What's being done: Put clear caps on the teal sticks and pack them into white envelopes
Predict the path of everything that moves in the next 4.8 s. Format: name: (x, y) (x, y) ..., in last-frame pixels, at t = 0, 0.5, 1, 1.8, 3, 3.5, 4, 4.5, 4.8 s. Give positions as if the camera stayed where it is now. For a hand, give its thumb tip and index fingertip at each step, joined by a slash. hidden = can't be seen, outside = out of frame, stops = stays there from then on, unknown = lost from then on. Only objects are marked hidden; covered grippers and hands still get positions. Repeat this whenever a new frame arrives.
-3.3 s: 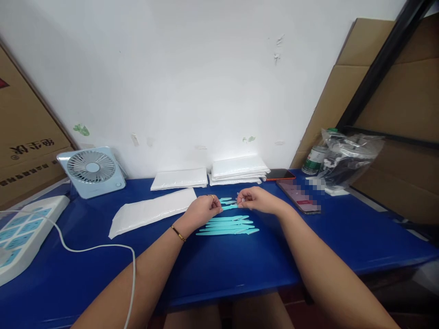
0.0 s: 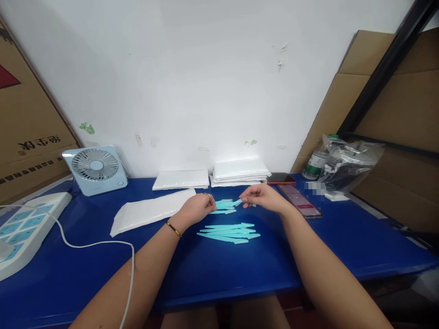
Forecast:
left hand: (215, 208)/(213, 210) (219, 209)/(217, 206) (223, 214)/(219, 218) (219, 206)/(218, 204) (219, 201)/(217, 204) (220, 199)/(219, 207) (220, 204)/(218, 212) (220, 210)/(219, 204) (231, 231)/(227, 230)
right hand: (244, 200)/(241, 199) (252, 198)/(252, 198) (249, 203)/(251, 202) (246, 196)/(245, 196) (260, 207)/(261, 203) (253, 199)/(254, 199) (245, 193)/(243, 194) (250, 195)/(248, 195) (245, 199)/(245, 200)

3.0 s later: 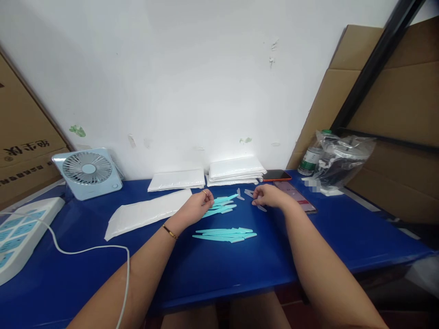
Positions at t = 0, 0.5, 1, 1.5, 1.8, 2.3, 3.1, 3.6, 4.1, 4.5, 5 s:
left hand: (214, 201)/(212, 204) (215, 199)/(215, 207) (215, 204)/(214, 212) (216, 210)/(215, 204) (227, 230)/(223, 229) (213, 201)/(211, 203) (219, 215)/(220, 209) (219, 213)/(218, 216) (208, 195)/(207, 200) (208, 195)/(207, 200) (211, 197)/(211, 200)
right hand: (255, 205)/(256, 201) (248, 197)/(249, 197) (240, 192)/(237, 193) (245, 193)/(244, 194) (241, 198)/(241, 199) (244, 187)/(243, 184) (245, 189)/(242, 188) (241, 194)/(238, 190) (244, 191)/(244, 188) (238, 196)/(238, 192) (234, 198)/(232, 194)

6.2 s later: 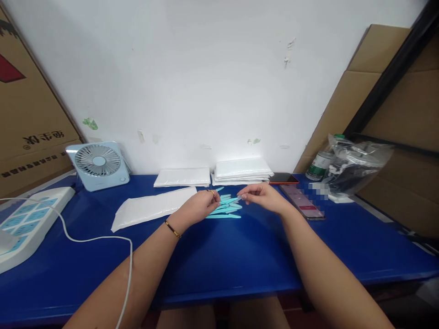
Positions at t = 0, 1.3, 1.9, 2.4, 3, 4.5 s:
bunch of teal sticks: (225, 207) (225, 219) stops
clear plastic cap: hidden (250, 197) (250, 197) (249, 193) (244, 193) (239, 203)
left hand: (220, 203)/(219, 206) (221, 213)/(220, 208) (221, 219)/(224, 218) (218, 214)/(217, 215) (215, 203)/(215, 204) (232, 224)/(226, 203)
right hand: (242, 197)/(237, 196) (253, 199)/(253, 199) (253, 200)/(253, 199) (249, 197)/(252, 196) (248, 194)/(248, 195) (241, 208)/(237, 202)

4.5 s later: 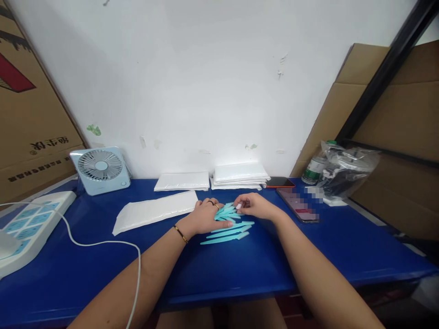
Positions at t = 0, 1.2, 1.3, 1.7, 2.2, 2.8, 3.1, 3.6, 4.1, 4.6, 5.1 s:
white padded envelope: (155, 210) (155, 210) (155, 210) (155, 210) (155, 210) (155, 210) (155, 210) (156, 212) (205, 223) (210, 240) (212, 236)
bunch of teal sticks: (228, 222) (239, 211) (235, 222) (242, 209) (243, 217) (233, 222) (233, 224) (247, 212) (269, 206) (264, 235) (255, 232)
left hand: (231, 226)/(225, 206) (246, 213)/(243, 213) (248, 217)/(244, 218) (250, 222)/(245, 217) (240, 227)/(236, 223) (224, 226)/(221, 222) (226, 226)/(223, 224) (193, 209)/(189, 210) (173, 207)/(154, 194) (222, 262)/(237, 224) (235, 248)/(238, 226)
right hand: (240, 211)/(236, 205) (229, 188)/(222, 192) (222, 195)/(219, 202) (235, 197)/(232, 192) (237, 224)/(232, 207) (241, 224)/(240, 220) (234, 224)/(236, 221) (254, 217)/(256, 215) (272, 211)/(275, 211) (273, 235)/(274, 234) (260, 231)/(258, 226)

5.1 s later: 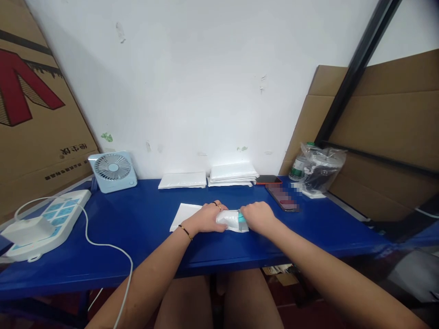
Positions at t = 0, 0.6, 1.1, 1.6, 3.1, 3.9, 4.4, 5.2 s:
white padded envelope: (208, 219) (205, 224) (207, 223) (208, 218) (206, 213) (231, 168) stops
bunch of teal sticks: (244, 218) (244, 214) (243, 211) (231, 231) hidden hidden hidden hidden
left hand: (227, 230)/(230, 213) (231, 225)/(227, 216) (233, 222)/(230, 215) (214, 226)/(230, 210) (199, 230)/(195, 232) (188, 194)/(189, 202) (189, 197)/(190, 198) (187, 174)/(192, 171)
right hand: (247, 217)/(246, 214) (236, 219)/(228, 208) (245, 194)/(234, 191) (242, 218)/(235, 228) (214, 233)/(208, 230) (249, 163)/(251, 161) (199, 183)/(197, 181) (220, 190)/(219, 184)

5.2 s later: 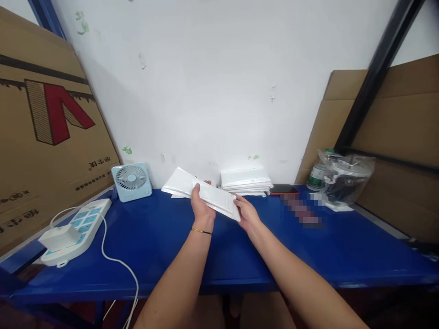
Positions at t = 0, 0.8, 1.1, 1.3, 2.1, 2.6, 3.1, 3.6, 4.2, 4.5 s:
white padded envelope: (202, 193) (212, 177) (201, 177) (204, 182) (220, 177) (204, 193) (181, 183) (185, 213) (181, 211) (181, 211)
bunch of teal sticks: hidden (250, 209) (245, 201) (245, 213) (245, 213) (245, 213) (245, 213) (244, 213) (251, 212) (251, 225)
left hand: (200, 185)/(204, 181) (219, 172)/(217, 169) (207, 173)/(204, 170) (211, 177)/(206, 173) (223, 169)/(224, 168) (200, 185)/(204, 182) (183, 177)/(180, 174) (199, 227)/(199, 206) (245, 225)/(241, 204) (239, 231)/(241, 219)
right hand: (233, 201)/(232, 194) (236, 194)/(234, 202) (249, 191)/(250, 201) (250, 195)/(254, 206) (248, 198)/(248, 203) (232, 208)/(231, 199) (245, 203)/(240, 201) (253, 215)/(248, 207) (252, 203)/(248, 200) (250, 220)/(247, 218)

